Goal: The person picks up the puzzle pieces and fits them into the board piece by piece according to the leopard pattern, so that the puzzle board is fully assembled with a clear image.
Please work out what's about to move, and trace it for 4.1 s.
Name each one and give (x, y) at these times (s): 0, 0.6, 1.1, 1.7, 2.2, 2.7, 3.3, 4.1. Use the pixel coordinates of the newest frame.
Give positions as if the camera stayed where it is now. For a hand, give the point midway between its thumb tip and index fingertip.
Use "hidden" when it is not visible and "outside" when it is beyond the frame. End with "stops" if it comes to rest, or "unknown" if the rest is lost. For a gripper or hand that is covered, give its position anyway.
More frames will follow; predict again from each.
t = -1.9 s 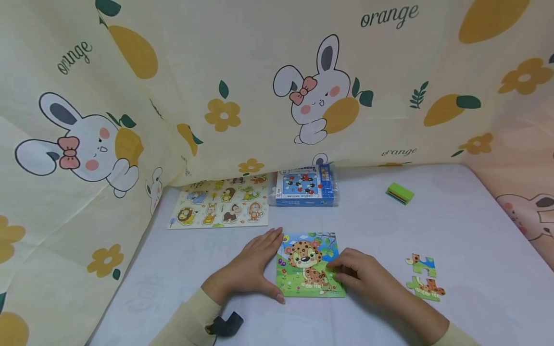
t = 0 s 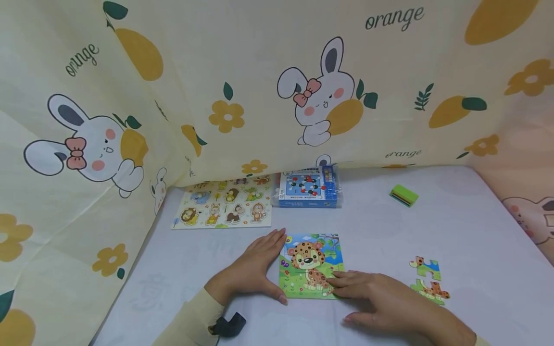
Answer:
blue-green puzzle piece with leopard ear: (427, 267) (427, 267) (427, 267) (426, 267) (415, 256) (382, 260) (356, 262) (333, 259)
right hand: (339, 304) (396, 249) (430, 237) (421, 268) (405, 254) (380, 257) (364, 254) (339, 254)

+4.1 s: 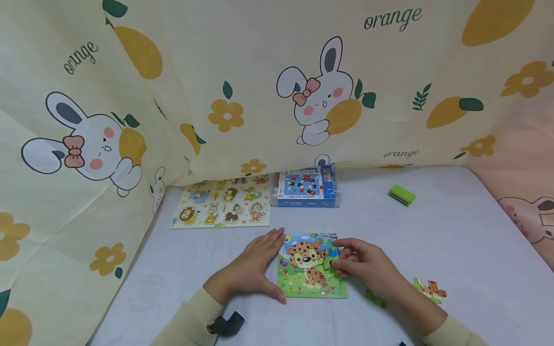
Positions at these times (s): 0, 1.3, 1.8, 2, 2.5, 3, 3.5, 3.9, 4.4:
right hand: (338, 253) (335, 257) (338, 254) (334, 264) (337, 260) (339, 258) (374, 251) (377, 283) (373, 292)

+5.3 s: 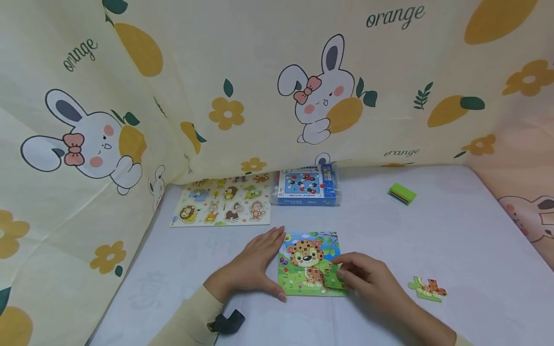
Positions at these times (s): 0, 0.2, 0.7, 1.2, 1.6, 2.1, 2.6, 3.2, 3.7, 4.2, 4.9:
green grass corner puzzle piece: (335, 277) (320, 280) (297, 278) (294, 278) (293, 279) (290, 281) (290, 282) (293, 278) stops
right hand: (339, 269) (324, 272) (300, 269) (298, 270) (301, 270) (296, 279) (296, 281) (353, 251) (422, 239) (431, 269) (425, 285)

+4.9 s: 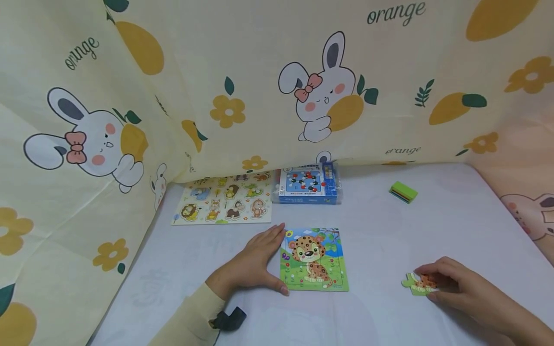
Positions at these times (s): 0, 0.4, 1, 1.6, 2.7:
puzzle piece with leopard body: (421, 284) (406, 280) (346, 268) (314, 271) (312, 276)
right hand: (426, 283) (412, 279) (355, 265) (318, 270) (317, 282)

